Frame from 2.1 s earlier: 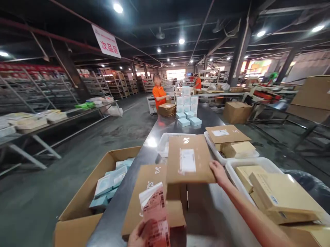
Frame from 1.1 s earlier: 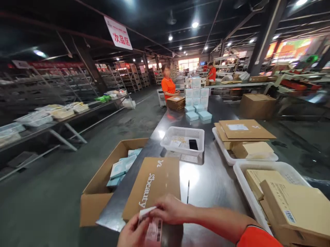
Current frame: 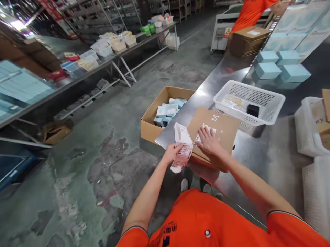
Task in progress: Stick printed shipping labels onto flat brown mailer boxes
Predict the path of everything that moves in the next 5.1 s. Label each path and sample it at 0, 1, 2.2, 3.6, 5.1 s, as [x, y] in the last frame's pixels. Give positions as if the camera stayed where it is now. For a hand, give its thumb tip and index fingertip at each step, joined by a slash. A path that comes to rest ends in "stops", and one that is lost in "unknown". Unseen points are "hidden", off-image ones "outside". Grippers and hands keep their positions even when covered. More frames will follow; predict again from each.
strip of printed shipping labels: [181, 148] [217, 168] [198, 159] [216, 172] [178, 154]
flat brown mailer box: hidden [211, 141] [211, 141] outside hidden
left hand: [184, 146]/[183, 148] [220, 168]/[217, 170] [195, 167]/[193, 169] [221, 167]/[215, 170] [177, 155]/[178, 155]
right hand: [195, 144]/[197, 133] [324, 121]/[306, 118] [206, 135]/[208, 134] outside [192, 144]/[194, 134]

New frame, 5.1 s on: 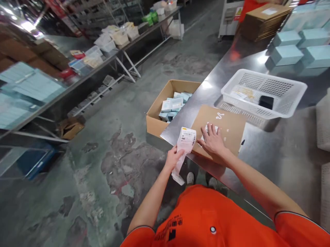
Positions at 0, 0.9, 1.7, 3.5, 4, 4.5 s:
strip of printed shipping labels: [184, 150] [229, 162] [213, 163] [273, 163] [313, 131] outside
flat brown mailer box: [219, 132] outside hidden hidden hidden hidden
flat brown mailer box: hidden [221, 137] [221, 137] [221, 137] outside outside
left hand: [183, 151]/[184, 151] [232, 166]/[222, 171] [215, 148]/[209, 154] [278, 150]/[266, 153] outside outside
right hand: [198, 140]/[201, 129] outside [220, 144]/[220, 148] unknown

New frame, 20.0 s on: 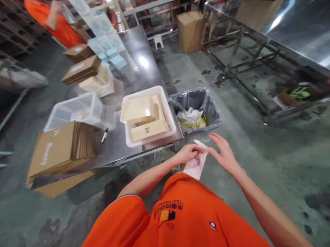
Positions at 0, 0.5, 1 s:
strip of printed shipping labels: [196, 163] [147, 165] [82, 146]
left hand: [198, 152]/[203, 152] [141, 150]/[145, 154] [74, 140]/[75, 143]
right hand: [209, 148]/[208, 140] [190, 111]/[190, 116] [98, 87]/[101, 86]

